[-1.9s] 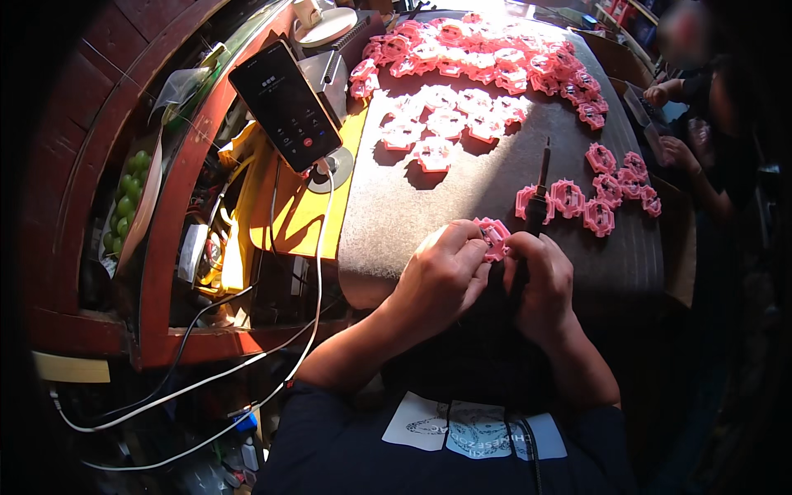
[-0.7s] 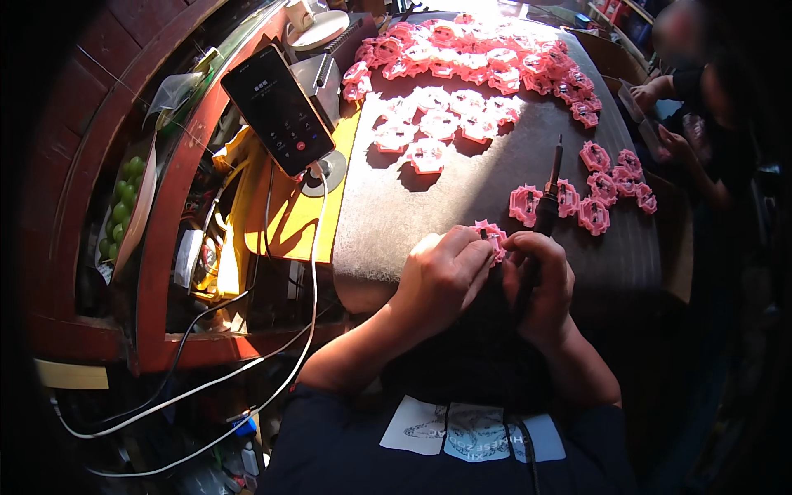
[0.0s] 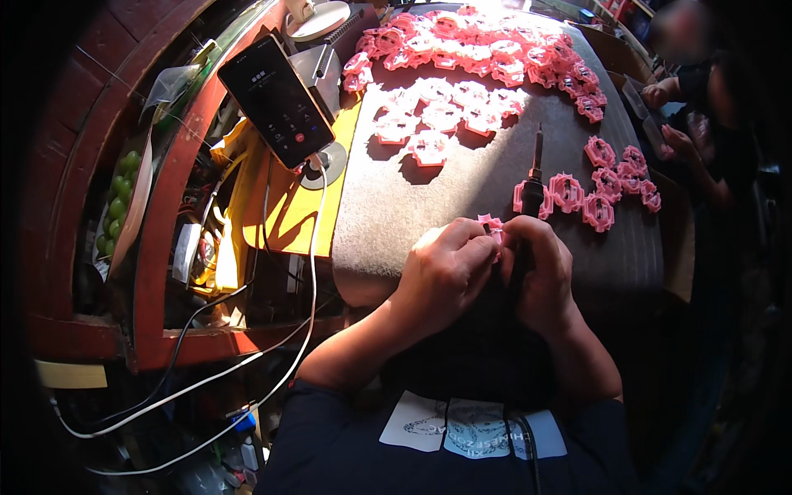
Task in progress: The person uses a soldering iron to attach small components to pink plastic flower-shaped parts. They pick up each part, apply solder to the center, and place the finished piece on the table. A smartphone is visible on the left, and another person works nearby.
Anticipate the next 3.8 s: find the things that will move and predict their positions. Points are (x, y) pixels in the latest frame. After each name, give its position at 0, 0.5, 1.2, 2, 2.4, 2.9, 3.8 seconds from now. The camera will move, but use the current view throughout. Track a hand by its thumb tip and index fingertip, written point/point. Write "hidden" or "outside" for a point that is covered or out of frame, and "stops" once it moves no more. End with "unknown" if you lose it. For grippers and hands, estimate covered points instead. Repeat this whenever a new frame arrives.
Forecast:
black soldering iron: (532, 198) (558, 209) (563, 239) (535, 298) (534, 301) (550, 291) (547, 228)
right hand: (501, 250)/(505, 226) (512, 258)/(521, 237) (521, 295)/(539, 270) (541, 342)/(543, 313) (539, 339)/(540, 316) (539, 332)/(556, 307) (515, 277)/(525, 255)

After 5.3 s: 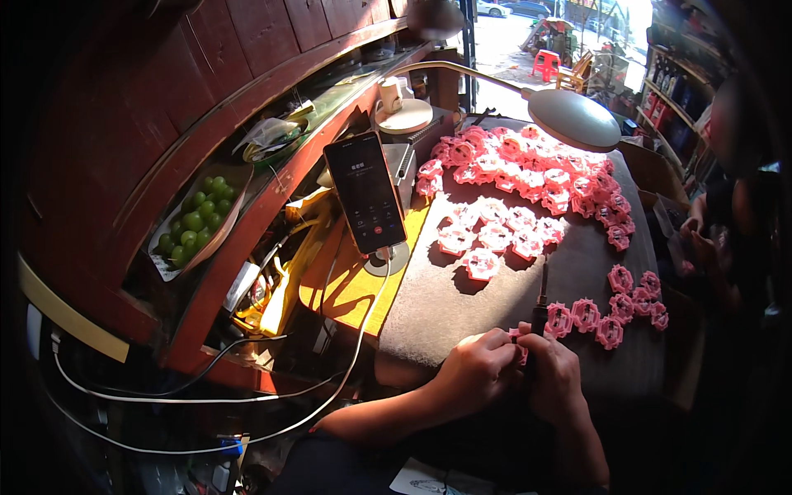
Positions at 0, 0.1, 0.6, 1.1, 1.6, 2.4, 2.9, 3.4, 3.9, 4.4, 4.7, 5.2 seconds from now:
black soldering iron: (540, 317) (538, 316) (533, 313) (542, 312) (538, 302) (551, 318) (546, 321) (552, 317) (544, 337) (546, 373) (539, 395) (535, 401)
pink plastic flower-shaped part: (517, 343) (515, 342) (510, 337) (515, 343) (509, 333) (559, 316) stops
pink plastic flower-shaped part: (480, 264) (480, 264) (480, 264) (480, 264) (475, 262) (514, 344) stops
left hand: (516, 367)/(516, 356) (516, 365)/(515, 356) (512, 361)/(513, 353) (513, 361)/(514, 352) (465, 295)/(473, 277) (508, 368)/(506, 353) (498, 363)/(510, 349) (504, 360)/(515, 350) (506, 359)/(513, 349) stops
right hand: (517, 362)/(520, 338) (517, 363)/(519, 338) (520, 358)/(517, 335) (521, 361)/(523, 334) (525, 349)/(519, 325) (525, 361)/(527, 341) (516, 364)/(523, 344) (520, 358)/(530, 337) (511, 374)/(517, 357) (526, 431)/(552, 383) (531, 430)/(541, 407) (529, 430)/(535, 412)

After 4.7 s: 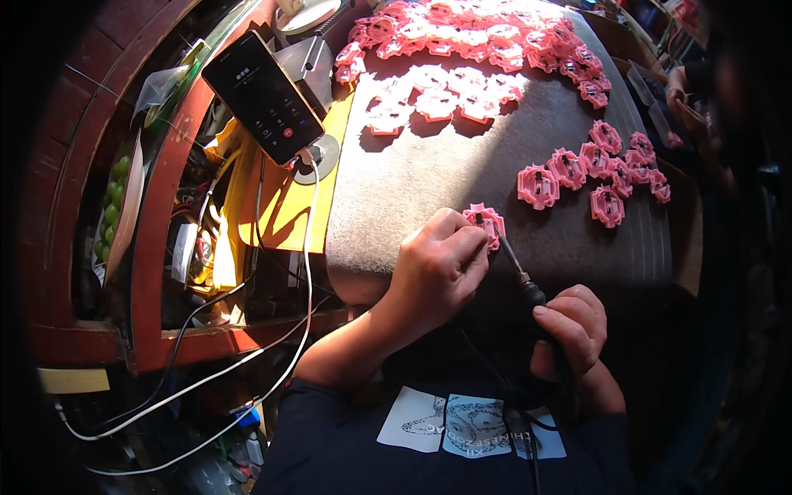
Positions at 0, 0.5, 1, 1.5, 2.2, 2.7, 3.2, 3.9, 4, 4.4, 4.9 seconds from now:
black soldering iron: (532, 292) (528, 300) (526, 300) (540, 294) (554, 222) (528, 187) (553, 193) (639, 232) (639, 232) (653, 250) (670, 298)
pink plastic flower-shaped part: (484, 226) (485, 227) (485, 227) (485, 228) (485, 228) (480, 229) (491, 224) (510, 215) (510, 216) (513, 209) (512, 205)
right hand: (529, 337)/(536, 308) (528, 337)/(530, 314) (525, 337)/(526, 317) (532, 334)/(541, 310) (525, 266)/(531, 246) (503, 265)/(510, 217) (521, 263)/(535, 222) (591, 273)/(618, 246) (591, 273)/(617, 246) (605, 284)/(630, 263) (629, 319)/(651, 303)

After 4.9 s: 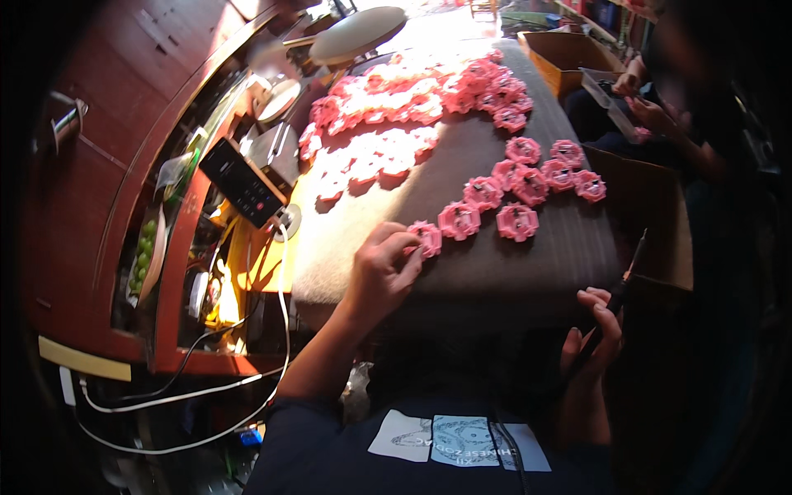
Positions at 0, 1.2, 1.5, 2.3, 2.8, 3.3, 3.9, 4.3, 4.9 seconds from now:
black soldering iron: (618, 297) (625, 322) (636, 326) (625, 329) (636, 328) (610, 313) (600, 308) (593, 311) (568, 306)
pink plastic flower-shaped part: (459, 222) (459, 222) (459, 222) (603, 208) hidden hidden hidden hidden hidden
pink plastic flower-shaped part: (517, 222) (535, 215) (581, 213) hidden hidden hidden hidden hidden hidden
pink plastic flower-shaped part: (522, 151) (508, 175) (566, 177) hidden hidden hidden hidden hidden hidden
pink plastic flower-shaped part: (422, 140) (422, 140) (422, 140) (422, 140) (422, 140) (422, 140) (444, 150) (489, 198) (487, 195)
pink plastic flower-shaped part: hidden hidden hidden hidden hidden hidden hidden (429, 254) (421, 239)
left hand: (415, 253)/(415, 241) (538, 216)/(511, 160) (591, 225)/(570, 171) (593, 237)/(590, 171) (620, 229)/(611, 173) (420, 147)/(406, 131) (467, 176)/(438, 118) (492, 225)/(488, 172) (402, 230)/(390, 217)
right hand: (573, 327)/(593, 306) (584, 354)/(606, 335) (592, 354)/(614, 336) (581, 360)/(601, 340) (588, 364)/(611, 342) (566, 352)/(585, 329) (553, 351)/(572, 327) (549, 352)/(567, 331) (524, 350)/(543, 326)

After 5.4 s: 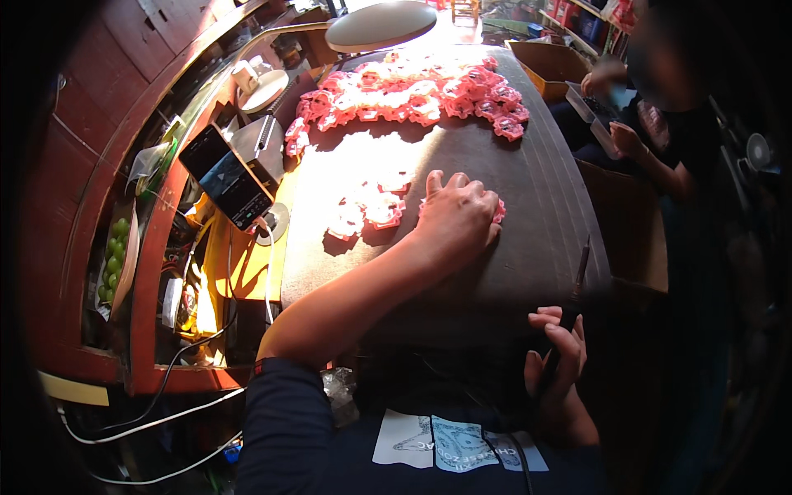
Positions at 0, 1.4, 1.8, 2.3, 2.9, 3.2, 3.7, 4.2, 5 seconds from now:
black soldering iron: (570, 311) (557, 258) (546, 267) (555, 253) (551, 274) (546, 277) (557, 271) (543, 326) (534, 336)
pink plastic flower-shaped part: (494, 210) (497, 274) stops
left hand: (492, 228)/(487, 205) (488, 295)/(509, 267) (489, 299)/(504, 275) (493, 295)/(503, 281) (491, 295)/(497, 283) stops
right hand: (525, 351)/(546, 327) (510, 296)/(526, 278) (503, 297)/(517, 286) (509, 289)/(527, 271) (498, 301)/(515, 292) (497, 300)/(511, 289) (504, 312)/(529, 291) (539, 366)/(543, 337) (533, 368)/(532, 349)

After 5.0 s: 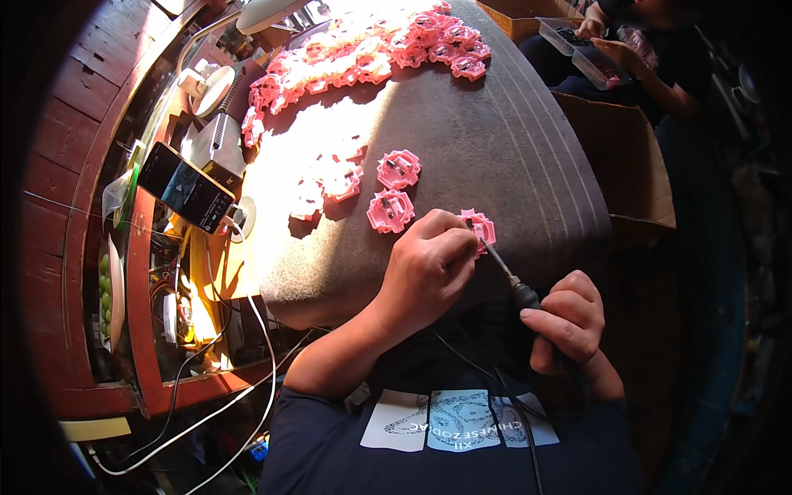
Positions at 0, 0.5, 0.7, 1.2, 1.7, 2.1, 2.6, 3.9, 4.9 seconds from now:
black soldering iron: (525, 297) (521, 299) (520, 299) (543, 289) (538, 261) (537, 255) (554, 245) (515, 184) (479, 198)
pink plastic flower-shaped part: (476, 231) (476, 230) (476, 230) (472, 233) (469, 233) (467, 233) (476, 232) (482, 211) (490, 202)
pink plastic flower-shaped part: (390, 210) (390, 210) (390, 210) (390, 210) (390, 210) (390, 210) (390, 210) (395, 211) (428, 235)
left hand: (468, 251)/(476, 243) (469, 250)/(475, 243) (470, 251)/(476, 243) (465, 256)/(473, 244) (463, 254)/(464, 244) (461, 248)/(463, 241) (473, 252)/(476, 240) (396, 240)/(399, 206) (428, 260)/(431, 236)
right hand: (528, 334)/(524, 313) (522, 334)/(517, 318) (523, 334)/(517, 318) (532, 327)/(534, 307) (515, 287)/(522, 273) (508, 286)/(519, 271) (511, 285)/(528, 265) (488, 230)/(486, 205) (458, 253)/(446, 230)

